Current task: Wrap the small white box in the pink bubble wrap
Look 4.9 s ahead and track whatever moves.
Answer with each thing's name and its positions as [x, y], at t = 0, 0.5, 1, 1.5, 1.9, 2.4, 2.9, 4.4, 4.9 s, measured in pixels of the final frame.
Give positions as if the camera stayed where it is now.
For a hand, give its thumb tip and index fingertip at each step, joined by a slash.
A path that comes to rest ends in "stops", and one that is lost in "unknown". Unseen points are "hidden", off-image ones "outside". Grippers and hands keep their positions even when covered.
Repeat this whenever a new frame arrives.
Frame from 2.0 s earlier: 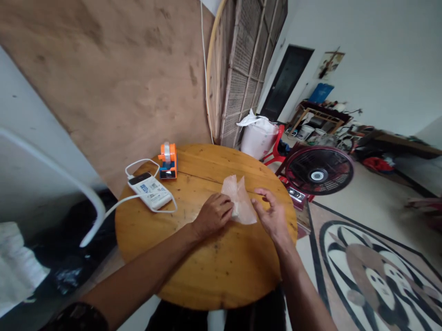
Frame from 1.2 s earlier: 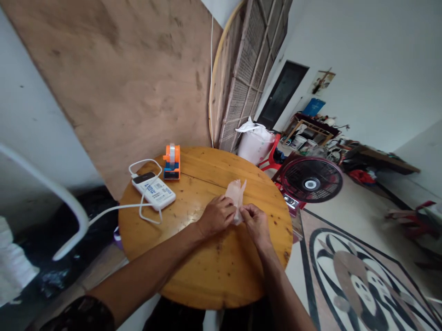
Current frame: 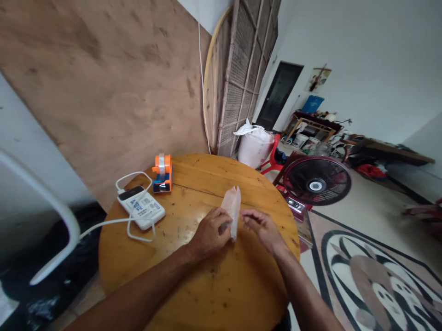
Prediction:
right hand: [244, 218]/[239, 212] [241, 191]/[239, 186] [242, 192]/[238, 193] [245, 196]/[242, 200] [240, 194]/[235, 195] [237, 196]/[236, 190] [238, 196]/[243, 192] [236, 197]/[236, 190] [236, 195]/[237, 189]

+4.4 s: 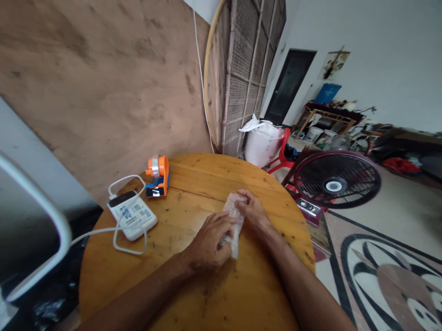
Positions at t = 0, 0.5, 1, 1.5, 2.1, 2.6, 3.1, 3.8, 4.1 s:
pink bubble wrap around a small white box: [234, 222] [235, 221] [235, 221] [236, 221] [236, 222] [235, 222] [231, 219] [228, 237] [222, 242]
left hand: [224, 247]/[233, 240] [223, 248]/[232, 240] [223, 248]/[233, 241] [223, 247]/[233, 240] [224, 248]/[234, 240] [223, 248]/[233, 240] [226, 245]/[233, 240] [225, 244]/[230, 241] [225, 242]/[220, 223]
right hand: [236, 203]/[237, 193] [236, 200]/[238, 193] [238, 196]/[239, 197] [245, 190]/[243, 195] [248, 188]/[240, 194] [238, 197]/[240, 197] [234, 196]/[237, 198] [229, 230]/[231, 233] [226, 246]/[226, 249]

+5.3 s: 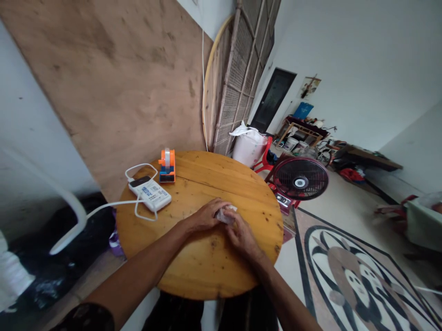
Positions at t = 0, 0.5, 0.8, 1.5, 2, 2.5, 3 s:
left hand: [222, 219]/[231, 206] [224, 211]/[227, 209] [230, 212]/[233, 211] [231, 219]/[233, 209] [230, 223]/[234, 214] [228, 219]/[229, 211] [225, 212]/[229, 205]
right hand: [229, 227]/[224, 214] [226, 222]/[229, 194] [230, 210]/[230, 193] [238, 201]/[238, 194] [236, 203]/[235, 204] [232, 213]/[224, 211] [236, 238]/[222, 226]

